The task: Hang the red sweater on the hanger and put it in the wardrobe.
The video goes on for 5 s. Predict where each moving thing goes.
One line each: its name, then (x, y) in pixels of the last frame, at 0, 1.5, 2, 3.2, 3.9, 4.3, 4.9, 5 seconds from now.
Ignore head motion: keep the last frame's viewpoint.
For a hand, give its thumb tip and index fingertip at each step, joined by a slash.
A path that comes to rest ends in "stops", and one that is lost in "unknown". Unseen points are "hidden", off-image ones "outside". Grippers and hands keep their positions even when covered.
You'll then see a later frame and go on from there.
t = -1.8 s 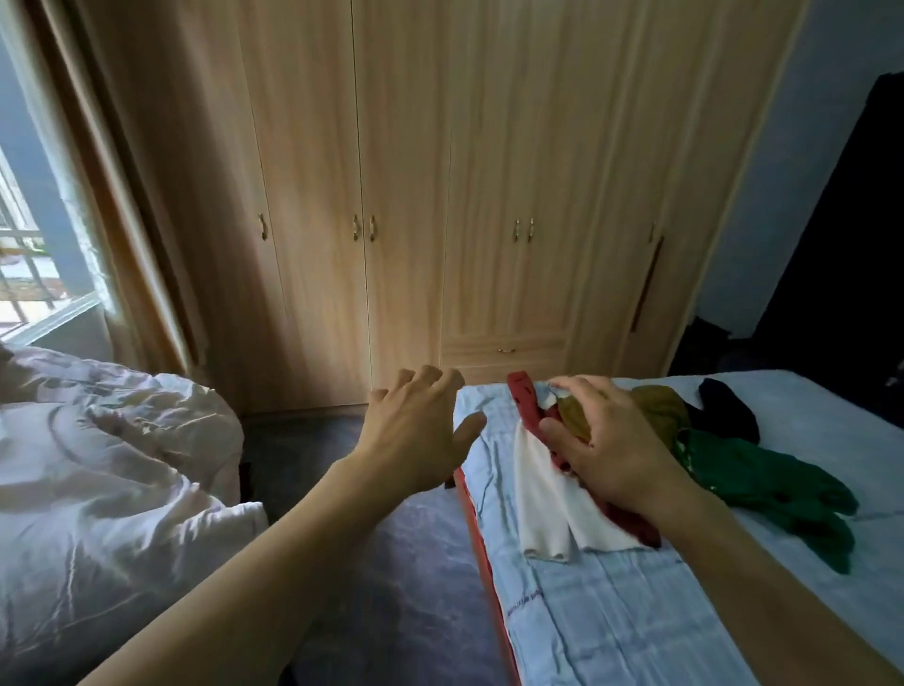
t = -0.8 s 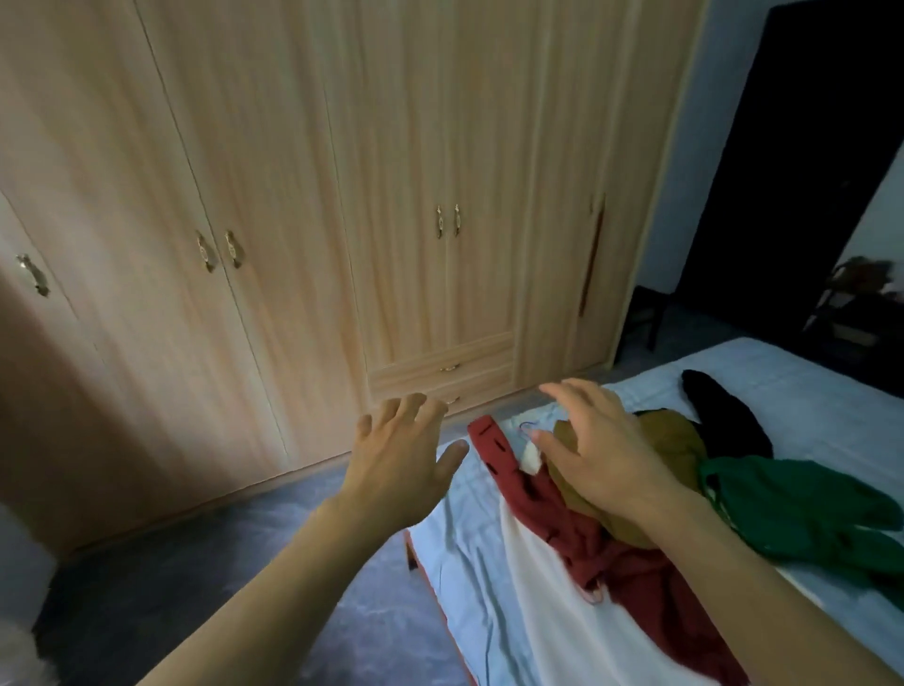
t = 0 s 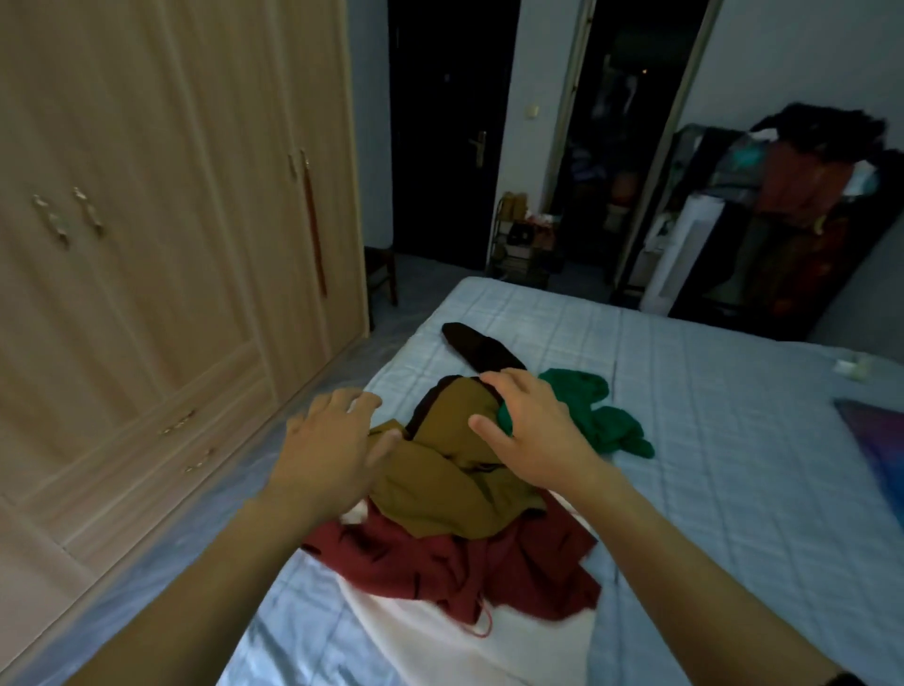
red patterned sweater on orange hanger: (473, 563) (473, 563) (473, 563) (457, 536) (437, 423) (461, 337) (477, 291) (484, 314)
left hand: (402, 429)/(381, 407) (435, 440)/(426, 438) (459, 555)/(457, 541) (433, 577)/(446, 566) (419, 403)/(433, 389) (460, 277)/(468, 256) (488, 213)/(497, 196) (491, 233)/(502, 216)
right hand: (471, 413)/(483, 372) (490, 458)/(507, 446) (485, 557)/(483, 535) (474, 576)/(474, 555) (473, 408)/(470, 400) (529, 276)/(529, 273) (586, 244)/(597, 233) (596, 273)/(600, 259)

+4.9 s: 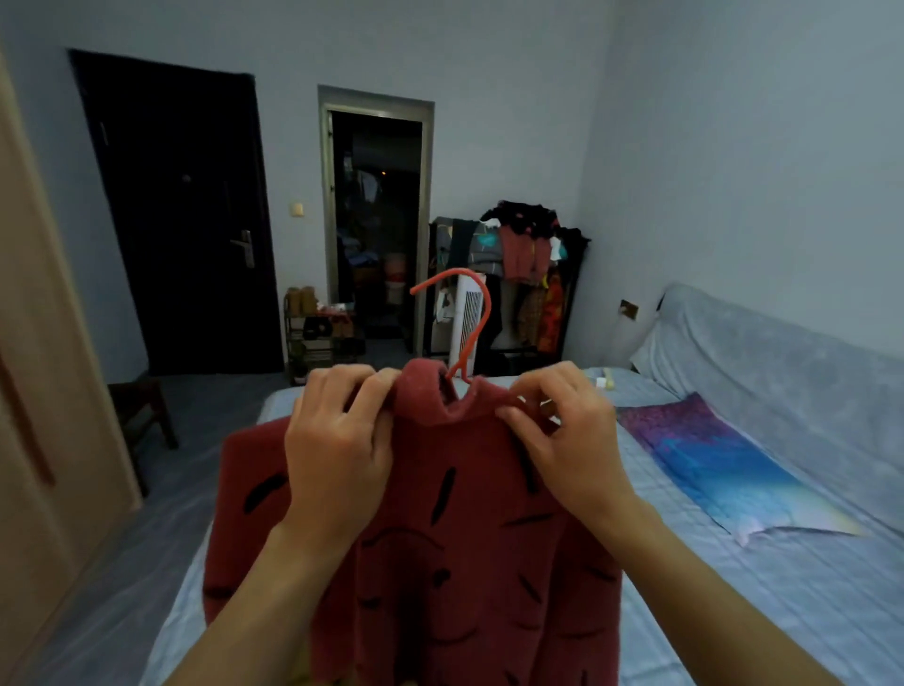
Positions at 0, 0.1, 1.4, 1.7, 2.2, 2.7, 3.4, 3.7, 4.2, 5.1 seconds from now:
red patterned sweater on orange hanger: (445, 545) (467, 578) hidden hidden hidden hidden hidden hidden hidden hidden
left hand: (382, 397)/(387, 374) (393, 420)/(400, 397) unknown
right hand: (504, 406)/(516, 395) (521, 433)/(525, 421) outside outside outside outside outside unknown

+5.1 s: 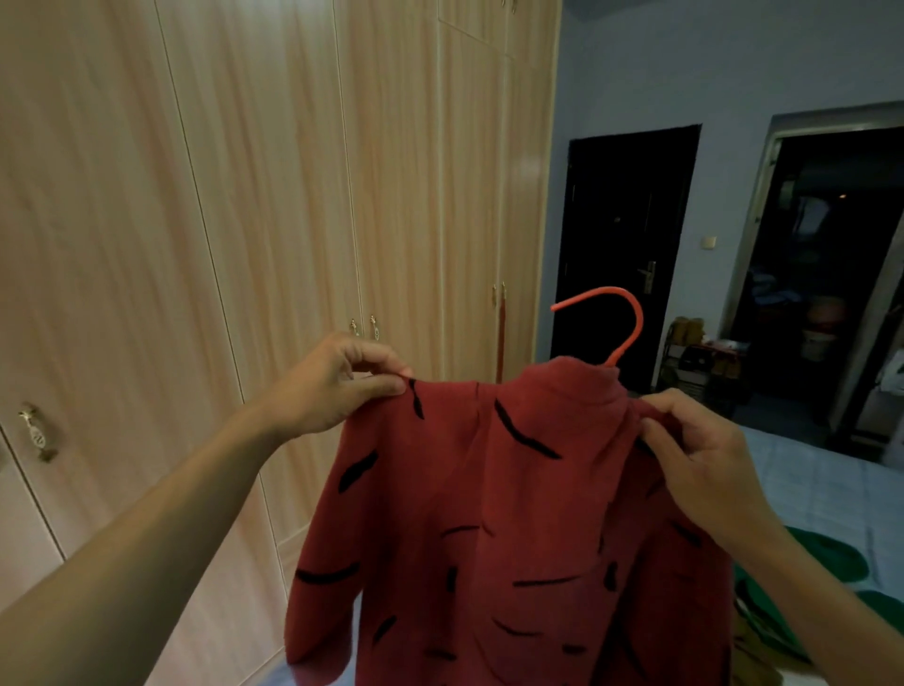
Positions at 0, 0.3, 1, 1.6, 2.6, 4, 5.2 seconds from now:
red patterned sweater on orange hanger: (516, 537) (525, 547) (538, 558) (464, 539) (103, 530) outside outside
wooden wardrobe door with right-side hinges: (275, 255) (275, 255) (275, 255) (275, 255) (275, 255) (275, 255) (38, 315)
left hand: (404, 385)/(414, 385) (461, 426)/(471, 431) (492, 452)/(483, 429) (417, 398)/(435, 402) (68, 424)/(72, 382) outside outside
right hand: (635, 420)/(621, 415) (627, 428)/(608, 425) (626, 425)/(617, 425) (526, 398)/(517, 402) (150, 418)/(142, 404) outside outside/(2, 399)

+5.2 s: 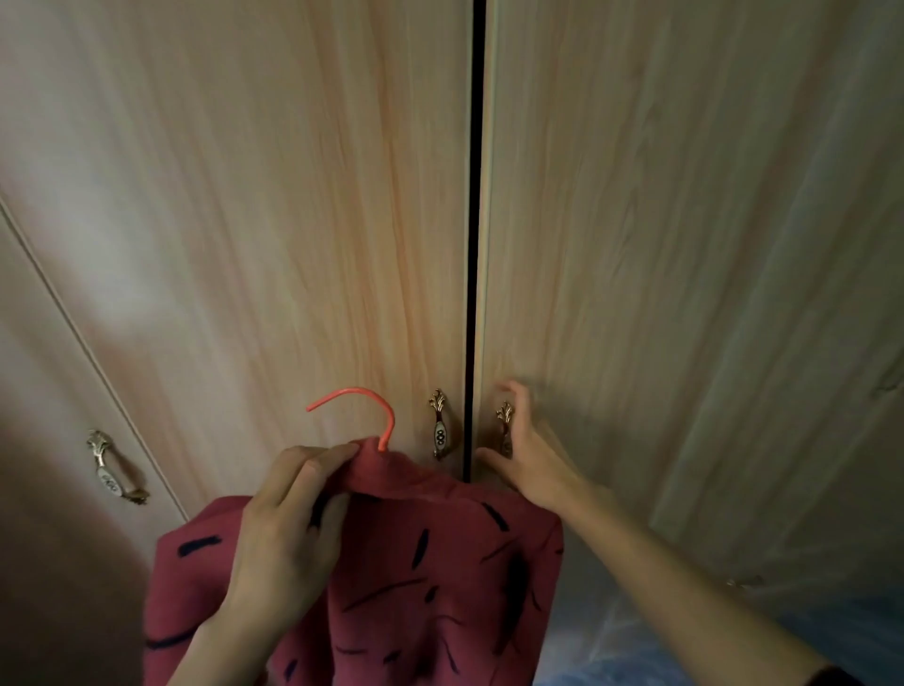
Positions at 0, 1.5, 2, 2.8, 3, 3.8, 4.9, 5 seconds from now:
red patterned sweater on orange hanger: (395, 580) outside outside (670, 633) (596, 588) (510, 524) outside outside
wooden wardrobe door with right-side hinges: (636, 297) outside outside stops
wooden wardrobe door with left-side hinges: (268, 269) (268, 269) (268, 269) (268, 269) (268, 269) (286, 191) (79, 338) (19, 349)
left hand: (340, 491)/(354, 448) (851, 546)/(861, 505) (851, 539)/(855, 497) (664, 496)/(668, 449) (600, 470)/(611, 431) (467, 336)/(477, 300) outside/(362, 630) outside/(312, 663)
right hand: (475, 450)/(495, 384) outside outside (685, 484)/(699, 409) (623, 456)/(613, 426) (586, 445)/(565, 412) outside outside

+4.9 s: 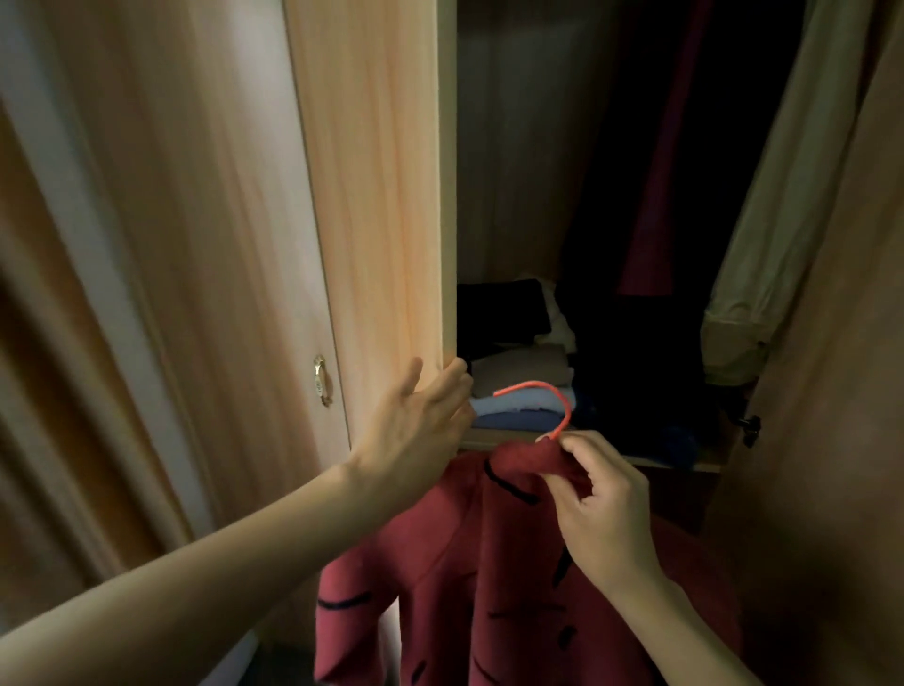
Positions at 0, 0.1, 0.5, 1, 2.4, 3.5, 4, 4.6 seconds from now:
red patterned sweater on orange hanger: (494, 573) (467, 578) (355, 593) (236, 610) (400, 542) (454, 555) (455, 567) (437, 560)
wooden wardrobe door with left-side hinges: (381, 269) (363, 269) (255, 262) (161, 253) (134, 236) stops
left hand: (444, 433)/(454, 417) (415, 447)/(433, 414) (265, 475)/(300, 436) (135, 480)/(159, 439) (378, 382)/(379, 348) (379, 393)/(383, 368) (407, 428)/(415, 412) (406, 417)/(406, 390)
right hand: (543, 463)/(541, 445) (513, 462)/(512, 446) (397, 475)/(394, 455) (295, 482)/(289, 466) (443, 413)/(456, 364) (635, 482)/(615, 453) (622, 450)/(602, 437) (521, 439)/(517, 418)

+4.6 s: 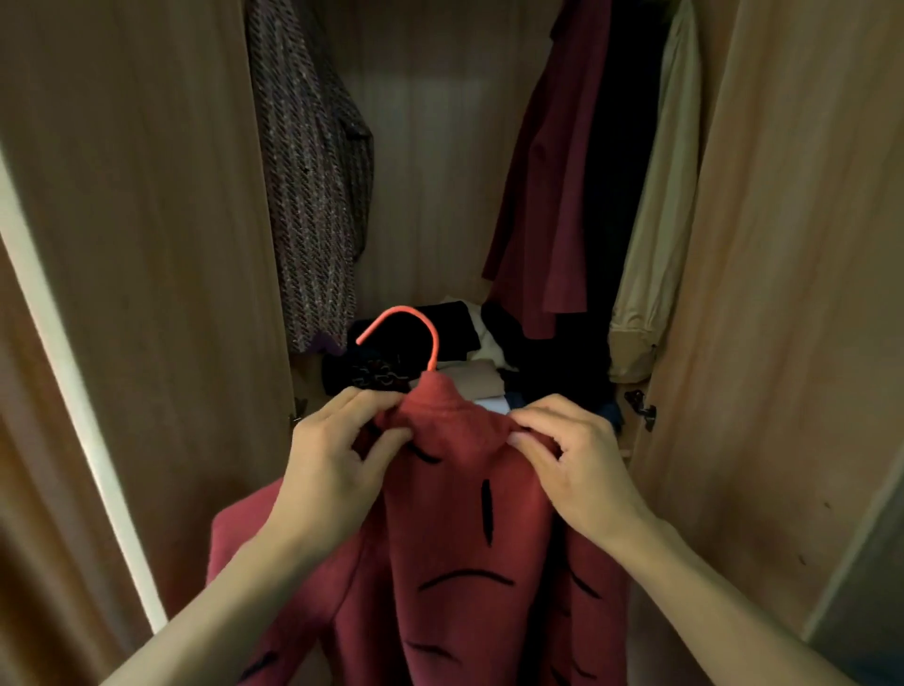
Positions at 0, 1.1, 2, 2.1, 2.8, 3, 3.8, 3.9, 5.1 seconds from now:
red patterned sweater on orange hanger: (452, 552) (456, 513) (525, 323) (512, 290) (460, 184) (475, 165) (503, 102) (501, 98) (569, 81)
left hand: (407, 427)/(406, 401) (315, 414)/(322, 406) (430, 199)/(434, 195) (419, 167)/(423, 163) (391, 83)/(391, 78) (414, 79)/(418, 73) (453, 20)/(456, 15) (452, 19)/(456, 13) (534, 27)/(541, 27)
right hand: (507, 435)/(502, 416) (562, 390)/(564, 367) (606, 216)/(603, 216) (595, 181)/(594, 182) (529, 84)/(529, 87) (544, 80)/(543, 73) (560, 18)/(554, 12) (554, 11)/(548, 6) outside

